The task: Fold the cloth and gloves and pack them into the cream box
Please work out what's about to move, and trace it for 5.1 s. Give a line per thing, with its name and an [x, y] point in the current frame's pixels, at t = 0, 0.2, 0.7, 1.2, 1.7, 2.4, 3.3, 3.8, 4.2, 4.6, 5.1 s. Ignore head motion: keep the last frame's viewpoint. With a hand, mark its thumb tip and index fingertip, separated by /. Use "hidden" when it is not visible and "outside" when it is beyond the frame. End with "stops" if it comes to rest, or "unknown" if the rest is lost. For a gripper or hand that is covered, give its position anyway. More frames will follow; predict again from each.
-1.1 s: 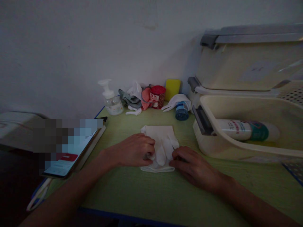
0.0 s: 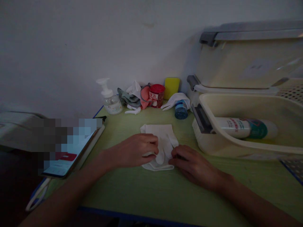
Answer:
left hand: [155, 153]/[154, 158] [159, 163]/[155, 162] [158, 160]/[155, 159] [156, 157]/[154, 159] [155, 154]/[151, 157] [160, 148]/[158, 151] [159, 157]/[158, 155] [160, 157]/[159, 154] [165, 165]/[159, 153] stops
right hand: [173, 160]/[169, 164] [173, 160]/[170, 164] [172, 161]/[170, 164] [173, 161]/[170, 165] [173, 161]/[169, 164] [176, 156]/[172, 157] [172, 155]/[172, 156] stops

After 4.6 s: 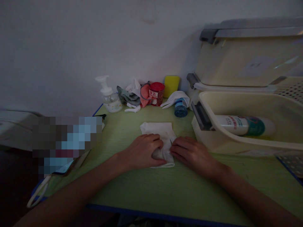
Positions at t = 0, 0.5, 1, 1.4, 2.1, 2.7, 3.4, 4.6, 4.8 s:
white rubber glove: [161, 142] [162, 142] [162, 143] [161, 145] [162, 143] [160, 146] [158, 147] [158, 148] [158, 149]
left hand: [166, 162]/[159, 150] [166, 162]/[159, 150] [166, 162]/[160, 146] [165, 162]/[163, 146] [165, 162]/[163, 147] [165, 163]/[166, 147] [164, 141]/[160, 124] [169, 127]/[172, 121] [169, 133]/[174, 125]
right hand: [171, 150]/[172, 153] [172, 150]/[172, 152] [170, 152]/[169, 154] [177, 144]/[175, 143] [184, 143]/[176, 144] [178, 136]/[169, 133] [170, 132]/[164, 123] [177, 134]/[173, 119] [176, 135]/[172, 121]

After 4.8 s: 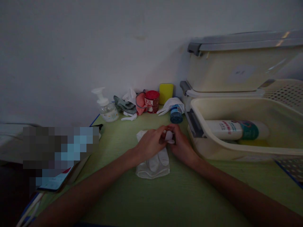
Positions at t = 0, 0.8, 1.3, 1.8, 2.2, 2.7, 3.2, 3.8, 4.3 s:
left hand: [165, 141]/[169, 132] [166, 140]/[169, 140] [166, 139]/[172, 135] [169, 139]/[171, 141] [168, 139]/[171, 143] [162, 135]/[163, 134] [156, 134]/[162, 134] [154, 134]/[159, 134] [154, 136]/[156, 129]
right hand: [171, 142]/[167, 128] [169, 143]/[164, 131] [169, 142]/[164, 129] [169, 143]/[164, 130] [169, 143]/[163, 131] [169, 140]/[165, 130] [166, 136]/[164, 131] [164, 140]/[163, 134] [161, 152]/[155, 154]

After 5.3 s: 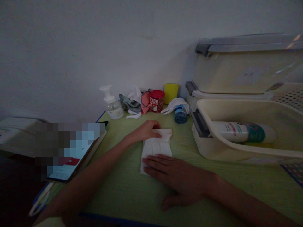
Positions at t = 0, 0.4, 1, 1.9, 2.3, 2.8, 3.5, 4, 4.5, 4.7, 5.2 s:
white rubber glove: [157, 148] [157, 148] [157, 148] [163, 153] [164, 156] [164, 160] [164, 161] [165, 160] [165, 161] [162, 162] [160, 163]
left hand: [160, 136]/[160, 131] [161, 136]/[162, 132] [161, 137]/[163, 134] [160, 148]/[162, 149] [160, 153]/[160, 156] [160, 155]/[160, 159] [160, 160]/[158, 165] [162, 166]/[161, 169] [159, 169]/[160, 172] [160, 164]/[161, 166] [152, 170]/[159, 149]
right hand: [161, 206]/[144, 170] [161, 208]/[142, 170] [162, 210]/[143, 171] [161, 207]/[145, 170] [160, 204]/[145, 169] [158, 219]/[148, 187] [163, 201]/[156, 194] [164, 201]/[157, 193] [173, 196]/[165, 201] [174, 171]/[165, 172] [172, 171]/[163, 164]

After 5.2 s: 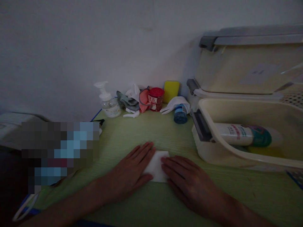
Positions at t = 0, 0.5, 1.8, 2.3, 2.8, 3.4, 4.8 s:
white rubber glove: [157, 166] [152, 167] [152, 166] [152, 166] [158, 168] [164, 165] [165, 168]
left hand: [148, 173]/[156, 151] [150, 174]/[156, 151] [141, 171]/[148, 166] [141, 179]/[144, 146] [146, 163]/[148, 167] [148, 166]/[156, 168] [166, 176]/[166, 151]
right hand: [169, 175]/[160, 168] [155, 185]/[151, 161] [163, 174]/[154, 159] [164, 174]/[157, 145] [174, 160]/[171, 168] [179, 164]/[172, 166] [167, 197]/[164, 158]

